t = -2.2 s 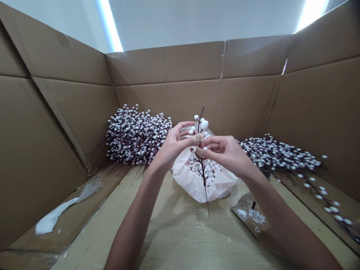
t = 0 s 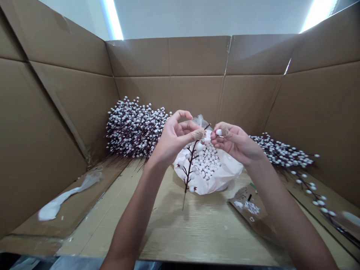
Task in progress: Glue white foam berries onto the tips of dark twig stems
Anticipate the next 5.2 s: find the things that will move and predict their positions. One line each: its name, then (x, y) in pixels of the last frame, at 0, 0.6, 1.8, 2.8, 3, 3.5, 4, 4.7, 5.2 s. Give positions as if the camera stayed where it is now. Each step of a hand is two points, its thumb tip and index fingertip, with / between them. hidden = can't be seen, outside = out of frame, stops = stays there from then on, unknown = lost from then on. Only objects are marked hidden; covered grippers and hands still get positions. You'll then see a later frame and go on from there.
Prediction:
dark twig stem with white berries: (191, 161) (196, 162) (194, 163) (188, 167) (187, 167) (186, 155) (149, 145) (160, 104) (155, 125)
white foam berry: (219, 133) (228, 123) (221, 130) (213, 131) (212, 131) (199, 117) (133, 99) (155, 85) hidden
left hand: (206, 134)/(192, 120) (217, 135)/(201, 121) (217, 138)/(195, 122) (212, 139)/(195, 117) (211, 138)/(193, 121) (196, 125)/(171, 117) (135, 109)/(119, 112) (69, 120)/(66, 120) (51, 122)/(48, 122)
right hand: (221, 130)/(216, 133) (230, 122)/(225, 124) (223, 127)/(221, 130) (215, 130)/(216, 134) (214, 130)/(215, 134) (215, 132)/(202, 130) (167, 195)/(173, 203) (159, 123)/(159, 128) (151, 127)/(152, 128)

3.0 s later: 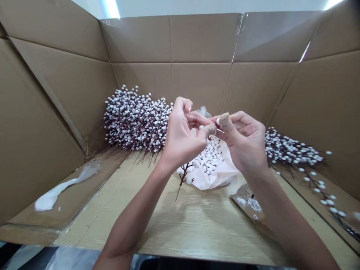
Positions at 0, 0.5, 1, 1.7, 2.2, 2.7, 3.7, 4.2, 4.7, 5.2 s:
dark twig stem with white berries: (188, 162) (186, 148) (145, 136) (159, 92) (154, 116) (156, 116) hidden hidden hidden hidden
white foam berry: (218, 121) (203, 103) (125, 81) (153, 69) hidden hidden hidden hidden hidden hidden
left hand: (216, 129)/(196, 108) (199, 113)/(170, 103) (128, 94)/(108, 96) (51, 105)/(48, 104) (29, 106)/(24, 105) (31, 106)/(27, 105) unknown
right hand: (221, 120)/(222, 125) (222, 123)/(206, 121) (165, 191)/(171, 199) (157, 114)/(157, 119) (149, 118)/(151, 119) (153, 120)/(155, 123) (274, 123)/(277, 130) unknown

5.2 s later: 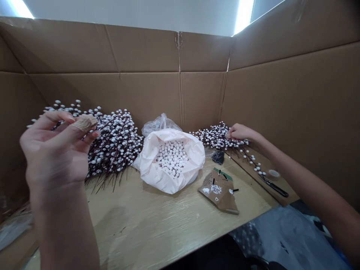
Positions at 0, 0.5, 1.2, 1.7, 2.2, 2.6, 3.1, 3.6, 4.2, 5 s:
dark twig stem with bare tips and some berries: (222, 135) (242, 114) (184, 120) (169, 145) (166, 159) (168, 158) stops
left hand: (93, 126)/(73, 122) (115, 125)/(101, 124) (196, 175)/(199, 173) (183, 180)/(184, 175) (179, 193)/(178, 191) stops
right hand: (230, 138)/(232, 142) (255, 111)/(259, 115) (188, 158)/(189, 156) (176, 170)/(173, 166) (223, 136)/(223, 137) (226, 138)/(228, 139) (223, 141)/(223, 141) (221, 142)/(222, 143) (219, 145)/(220, 144) (219, 143)/(219, 146)

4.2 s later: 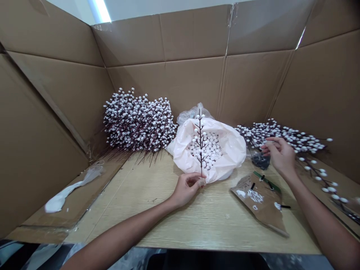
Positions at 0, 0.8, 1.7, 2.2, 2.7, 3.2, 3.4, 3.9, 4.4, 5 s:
dark twig stem with bare tips and some berries: (201, 144) (201, 144) (201, 144) (202, 140) (203, 139) (203, 140) (203, 140) (209, 141) (241, 150) (284, 170)
small black glue applicator stick: (285, 206) (285, 206) (285, 206) (285, 206) (288, 205) (297, 194) (300, 188) (293, 196) (292, 203) (294, 203)
left hand: (207, 180)/(207, 179) (206, 180)/(206, 179) (207, 179)/(206, 178) (208, 179)/(207, 176) (210, 178)/(207, 175) (210, 178)/(206, 174) (209, 178)/(207, 175) (212, 184)/(211, 182) (246, 208)/(247, 207) (291, 221)/(293, 230)
right hand: (265, 141)/(267, 140) (266, 139)/(264, 143) (266, 139)/(264, 142) (292, 178)/(289, 180) (287, 204)/(287, 206) (299, 196)/(299, 197) (302, 196)/(298, 191) (294, 198)/(288, 194) (295, 203)/(289, 203) (295, 203)/(287, 204)

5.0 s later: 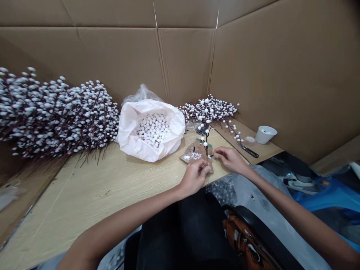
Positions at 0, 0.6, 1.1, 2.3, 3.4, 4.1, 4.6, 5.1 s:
dark twig stem with bare tips and some berries: (206, 135) (209, 134) (194, 117) (147, 127) (150, 127) (158, 125) stops
small black glue applicator stick: (213, 155) (213, 156) (218, 140) (148, 137) (156, 120) stops
left hand: (210, 167)/(212, 172) (209, 170)/(211, 174) (204, 160)/(205, 160) (159, 159)/(160, 161) (158, 160)/(159, 163) stops
right hand: (217, 155)/(214, 158) (215, 155)/(218, 159) (222, 141)/(221, 140) (159, 139)/(157, 139) (168, 124)/(168, 122) (164, 125)/(165, 123) stops

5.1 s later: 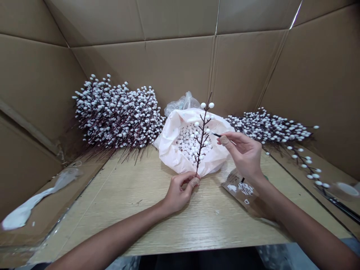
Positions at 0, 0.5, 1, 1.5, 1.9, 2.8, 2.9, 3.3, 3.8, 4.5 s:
dark twig stem with bare tips and some berries: (202, 136) (209, 137) (213, 138) (214, 138) (215, 138) (215, 138) (215, 138) (215, 138) (215, 138) (218, 141)
small black glue applicator stick: (217, 135) (245, 122) (240, 124) (237, 125) (238, 125) (239, 123) (239, 123) (239, 124) (238, 124) (263, 114)
right hand: (221, 139)/(221, 136) (245, 130)/(249, 123) (242, 131)/(245, 124) (240, 132)/(241, 124) (240, 132)/(241, 125) (242, 129)/(244, 123) (242, 129)/(244, 124) (242, 130)/(243, 126) (241, 131)/(242, 125) (262, 122)/(272, 112)

